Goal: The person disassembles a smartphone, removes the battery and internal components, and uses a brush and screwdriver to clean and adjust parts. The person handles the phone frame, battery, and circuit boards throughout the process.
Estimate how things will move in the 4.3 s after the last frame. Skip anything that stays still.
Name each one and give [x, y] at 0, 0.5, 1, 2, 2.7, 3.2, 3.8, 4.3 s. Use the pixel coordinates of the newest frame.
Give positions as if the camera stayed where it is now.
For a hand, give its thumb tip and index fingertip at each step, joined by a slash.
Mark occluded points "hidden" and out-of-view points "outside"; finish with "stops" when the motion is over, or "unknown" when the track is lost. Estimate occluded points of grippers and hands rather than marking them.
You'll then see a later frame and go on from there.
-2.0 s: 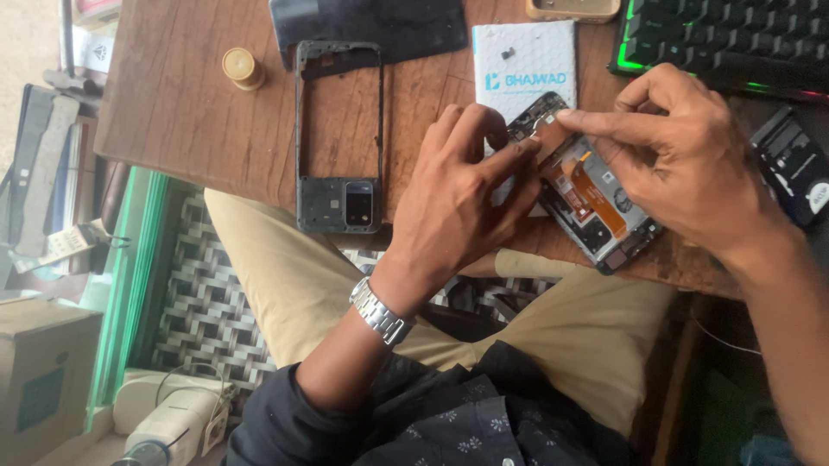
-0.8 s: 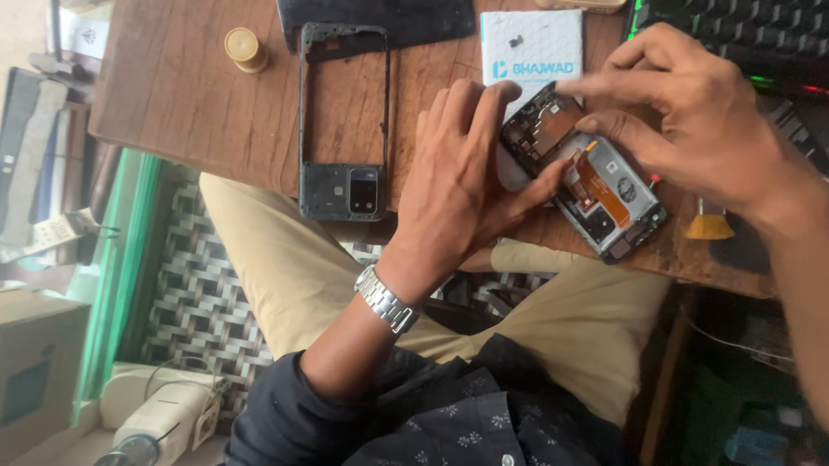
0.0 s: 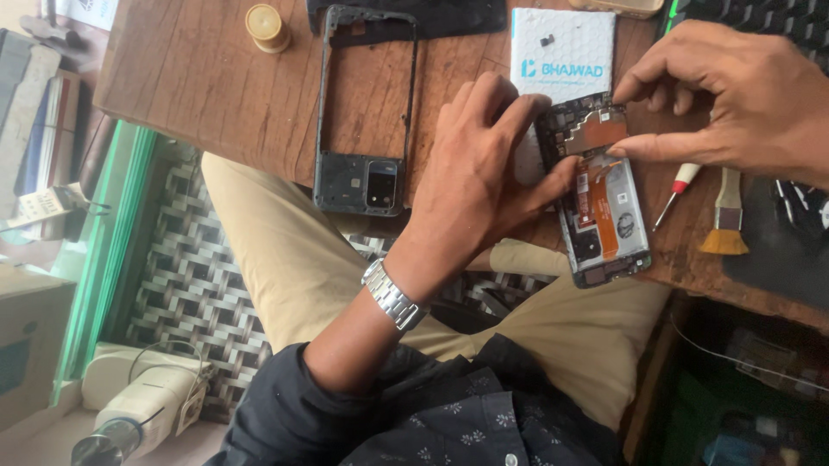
opened smartphone chassis with orange flex cable: [595, 190] [596, 192] [576, 188] stops
phone motherboard with copper shield: [584, 128] [593, 152] [600, 152] [583, 154] stops
pale green brush with yellow bristles: [728, 194] [728, 194] [728, 194] [722, 181] [789, 109] [685, 49] [685, 58] [715, 61]
left hand: [569, 168]/[540, 99] [555, 181]/[559, 142] [550, 187]/[556, 156] [536, 178]/[546, 154] [547, 176]/[555, 147] stops
right hand: [625, 152]/[631, 95] [641, 152]/[649, 141] [698, 120]/[704, 115] [704, 220]/[734, 191] [776, 147]/[787, 133] [656, 60]/[665, 55] [646, 74]/[652, 72] [662, 73]/[673, 77]

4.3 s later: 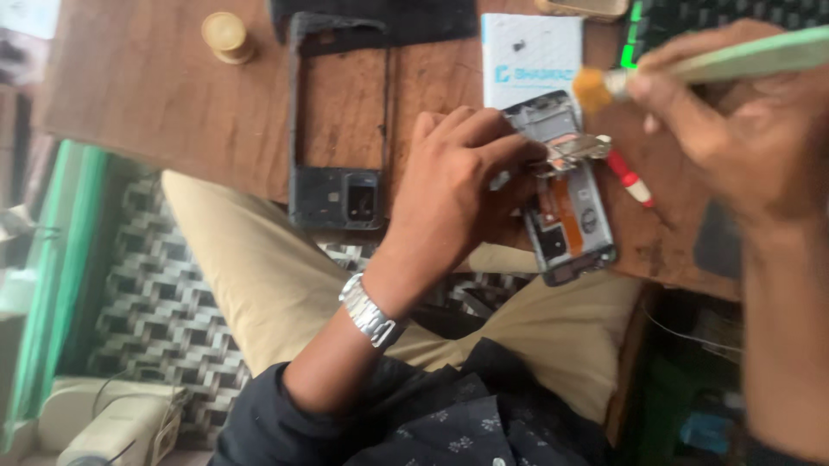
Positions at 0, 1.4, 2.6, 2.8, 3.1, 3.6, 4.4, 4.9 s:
phone motherboard with copper shield: [573, 151] [576, 151] [575, 154] [574, 155] [567, 152] [564, 143] [561, 140] [560, 128]
pale green brush with yellow bristles: [706, 69] [677, 111] [718, 86] [746, 130] [728, 181] [685, 173] [684, 160] hidden
left hand: [537, 181]/[542, 152] [538, 181]/[544, 154] [541, 186]/[546, 159] [536, 186]/[542, 159] [535, 174]/[539, 145] [536, 171]/[535, 147] [547, 169]/[549, 123] [535, 154]/[528, 117]
right hand: [638, 76]/[648, 79] [646, 135]/[634, 123] [715, 89]/[722, 80] [725, 119]/[742, 89] [714, 179]/[728, 124] [684, 187]/[694, 144] [666, 186]/[707, 128] [583, 132]/[579, 99]

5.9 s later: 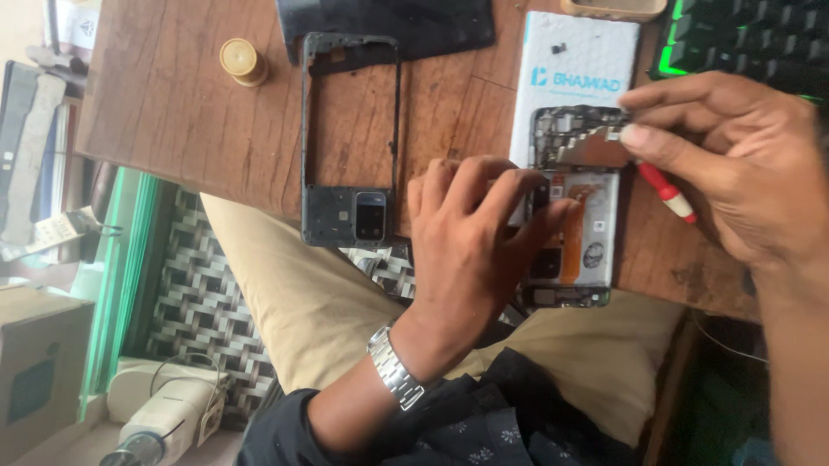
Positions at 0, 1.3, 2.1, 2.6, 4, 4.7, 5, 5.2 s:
phone motherboard with copper shield: [582, 137] [592, 131] [593, 131] [600, 127] [566, 130] [561, 130] stops
left hand: [567, 207]/[536, 180] [569, 204]/[546, 157] [565, 199]/[550, 157] [571, 202]/[501, 103] [548, 203]/[534, 134] [553, 209]/[550, 123] [557, 213]/[555, 126] [551, 221]/[551, 134]
right hand: [635, 137]/[632, 103] [629, 149]/[637, 105] [638, 165]/[640, 113] [635, 168]/[638, 109] [621, 151]/[617, 132] [639, 162]/[626, 150] [682, 158]/[614, 149] [688, 169]/[615, 155]

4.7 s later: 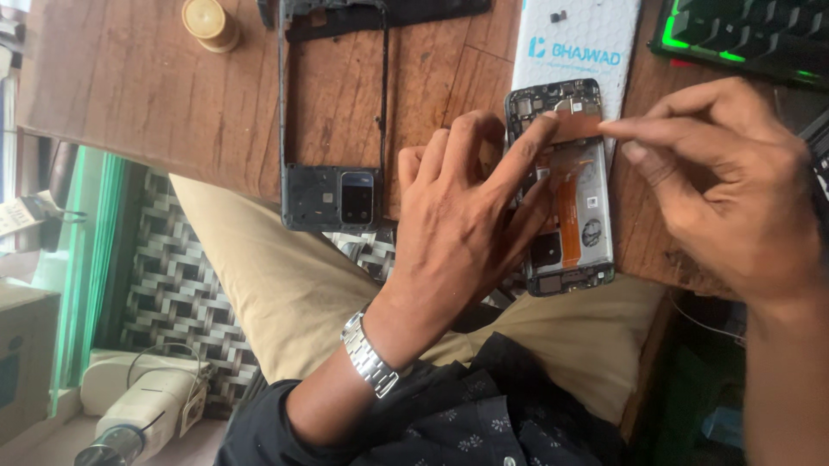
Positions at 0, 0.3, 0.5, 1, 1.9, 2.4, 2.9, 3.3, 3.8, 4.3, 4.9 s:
left hand: [547, 196]/[547, 107] [552, 200]/[552, 110] [545, 208]/[547, 119] [540, 198]/[534, 100] [548, 189]/[506, 84] [545, 192]/[495, 72] [550, 190]/[483, 57] [555, 191]/[482, 64] [552, 191]/[491, 61] [552, 191]/[498, 61] [560, 185]/[480, 54]
right hand: [633, 148]/[621, 136] [674, 144]/[608, 135] [679, 155]/[608, 141] [638, 143]/[612, 125] [618, 151]/[597, 127] [594, 154]/[583, 123] [592, 145]/[596, 87] [598, 133]/[600, 89] [601, 131]/[609, 86] [587, 115]/[606, 99] [598, 140]/[609, 91]

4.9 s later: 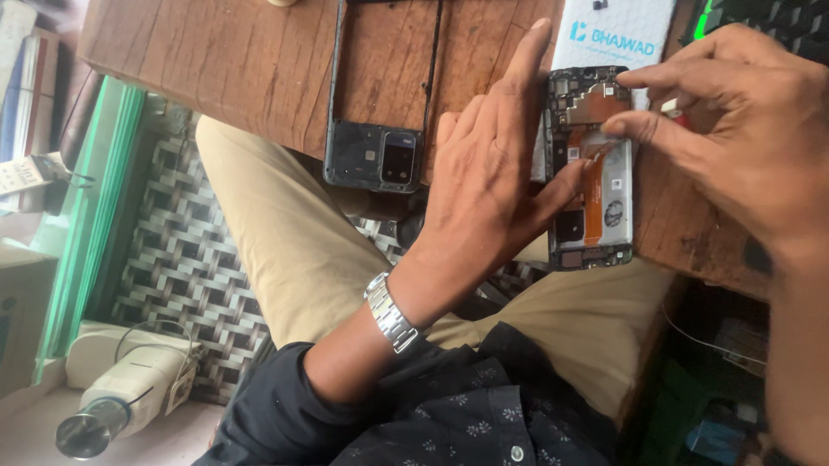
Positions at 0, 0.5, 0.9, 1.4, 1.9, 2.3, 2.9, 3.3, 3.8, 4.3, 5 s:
opened smartphone chassis with orange flex cable: [589, 170] [591, 167] [595, 168] [596, 170] [598, 172] [598, 172] [596, 173] [595, 173] [594, 173] [588, 176] [610, 167]
phone motherboard with copper shield: [589, 98] [596, 101] [605, 101] [604, 100] [609, 102] [607, 100] [602, 102] [600, 103] [603, 106] [604, 113] [590, 114]
left hand: [583, 167]/[528, 27] [584, 173]/[525, 30] [585, 172]/[530, 23] [584, 171]/[569, 88] [585, 169]/[572, 97] [587, 169]/[572, 100] [574, 174]/[567, 97] [577, 178]/[566, 99] [590, 182]/[598, 97] [612, 215]/[590, 107] [607, 215]/[588, 113]
right hand: [619, 131]/[633, 86] [627, 138]/[643, 83] [639, 137]/[652, 87] [639, 137]/[651, 91] [643, 138]/[657, 93] [640, 127]/[650, 95] [674, 145]/[638, 118] [636, 148]/[635, 140] [647, 147]/[630, 135] [661, 210]/[691, 174] [652, 158]/[654, 127]

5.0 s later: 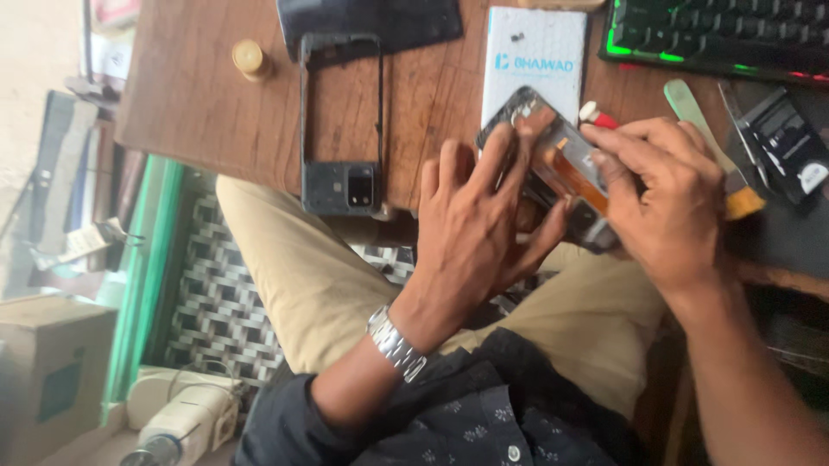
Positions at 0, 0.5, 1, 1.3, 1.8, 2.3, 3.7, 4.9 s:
opened smartphone chassis with orange flex cable: [557, 168] [557, 172] [545, 173] [548, 171] [557, 164] [556, 168] [561, 161] [577, 155]
left hand: [561, 211]/[523, 124] [548, 224]/[515, 126] [540, 219]/[511, 130] [538, 213]/[514, 131] [526, 150]/[490, 114] [531, 152]/[502, 143] [539, 145]/[508, 125] [525, 186]/[493, 90]
right hand: [598, 156]/[591, 128] [585, 158]/[567, 142] [567, 166]/[570, 144] [568, 160]/[578, 147] [589, 155]/[603, 140] [592, 154]/[603, 142] [595, 140]/[607, 132] [602, 118]/[619, 121]

